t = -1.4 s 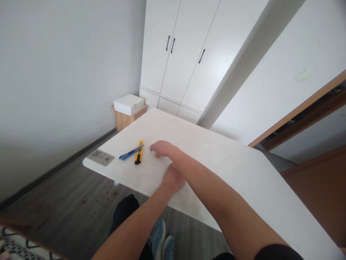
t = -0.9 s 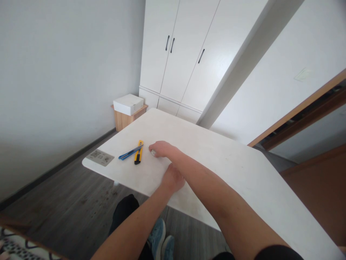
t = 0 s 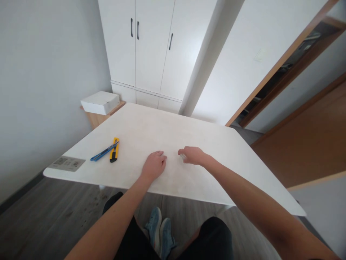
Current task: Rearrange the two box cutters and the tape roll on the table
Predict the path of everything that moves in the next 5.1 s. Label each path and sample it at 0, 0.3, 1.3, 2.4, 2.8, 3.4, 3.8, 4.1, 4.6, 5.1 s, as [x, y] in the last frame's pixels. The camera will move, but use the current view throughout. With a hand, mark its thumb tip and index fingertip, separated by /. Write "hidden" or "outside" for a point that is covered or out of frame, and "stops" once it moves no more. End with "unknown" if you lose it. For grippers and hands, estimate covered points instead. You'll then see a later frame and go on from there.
white tape roll: [183, 156] [182, 163] [182, 162] [218, 166] [220, 166] stops
yellow box cutter: [115, 150] [115, 150] [115, 150] [115, 150] [115, 150] [115, 150] [115, 150] [115, 150] [154, 135] [224, 178]
right hand: [184, 160]/[179, 154] [184, 168]/[179, 161] [185, 169]/[178, 159] [221, 173]/[216, 165] [207, 163]/[203, 154] [185, 168]/[187, 159] [163, 150]/[161, 152] [108, 152]/[118, 147] [161, 140]/[160, 138] [236, 184]/[226, 176]

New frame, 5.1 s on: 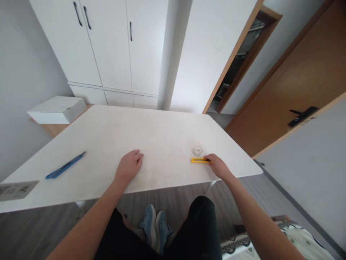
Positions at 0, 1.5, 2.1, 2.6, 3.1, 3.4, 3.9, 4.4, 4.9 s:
blue box cutter: [65, 166] hidden [204, 166] stops

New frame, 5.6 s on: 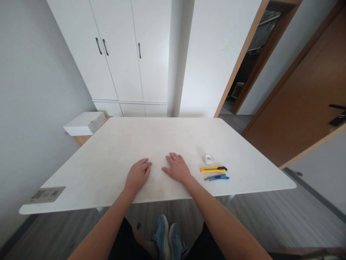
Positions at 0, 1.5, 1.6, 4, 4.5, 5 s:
yellow box cutter: [214, 170] [211, 172] [214, 167] [108, 157] [94, 172] [94, 172]
blue box cutter: [217, 178] [213, 178] [218, 173] [109, 161] [89, 155] [110, 157]
right hand: [162, 168]/[166, 156] [219, 176]/[216, 171] [219, 172]/[218, 167] [112, 163]/[116, 155] [90, 160]/[99, 158] [106, 142]/[115, 140]

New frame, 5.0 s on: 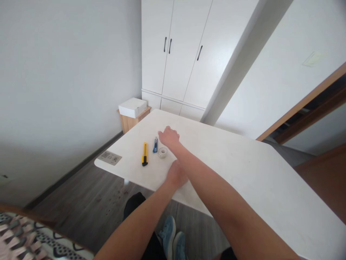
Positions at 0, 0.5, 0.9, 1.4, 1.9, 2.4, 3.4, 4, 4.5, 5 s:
white tape roll: [163, 152] [163, 152] [162, 154] [161, 151] [161, 151] [160, 152] [159, 153] [159, 154] [160, 154] [196, 155]
left hand: [189, 169]/[192, 169] [189, 169]/[190, 171] [188, 169]/[191, 164] [188, 169]/[190, 166] [188, 169]/[190, 162] [188, 169]/[190, 163] [188, 167]/[190, 162] [187, 167]/[189, 163] [187, 168]/[190, 162] [188, 168]/[190, 169]
right hand: [160, 132]/[165, 132] [192, 156]/[190, 157] [163, 156]/[156, 149] [163, 154]/[157, 149] [163, 156]/[157, 150] [163, 157]/[158, 152] [163, 156]/[156, 152] [163, 158]/[156, 153] [162, 159]/[157, 154] [195, 159]/[191, 153]

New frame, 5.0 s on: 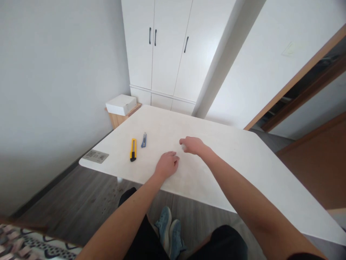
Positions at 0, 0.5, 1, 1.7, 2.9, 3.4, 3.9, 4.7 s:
white tape roll: [184, 147] [194, 165] [197, 164] [195, 165] [228, 167] stops
yellow box cutter: [134, 149] [134, 149] [134, 149] [134, 149] [134, 149] [133, 150] [155, 148] [227, 178]
right hand: [184, 151]/[179, 146] [197, 171]/[191, 163] [218, 171]/[210, 155] [199, 170]/[193, 164] [230, 157]/[227, 149] [134, 148]/[137, 149] [163, 152]/[162, 151] [236, 181]/[230, 175]

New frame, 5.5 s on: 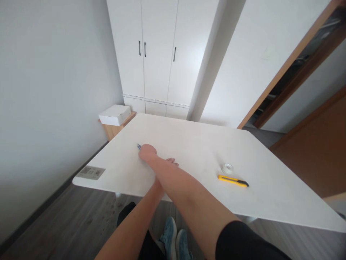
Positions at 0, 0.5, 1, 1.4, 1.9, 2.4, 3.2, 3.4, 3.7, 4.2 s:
blue box cutter: [139, 147] [237, 188] [278, 197] stops
right hand: [138, 152]/[140, 151] [239, 189]/[232, 185] [222, 180]/[218, 176] [184, 173]/[187, 163] [184, 174]/[187, 163] [184, 174]/[187, 163] [185, 173]/[187, 163] [184, 173]/[187, 163] [185, 173]/[187, 163] [218, 183]/[214, 181]

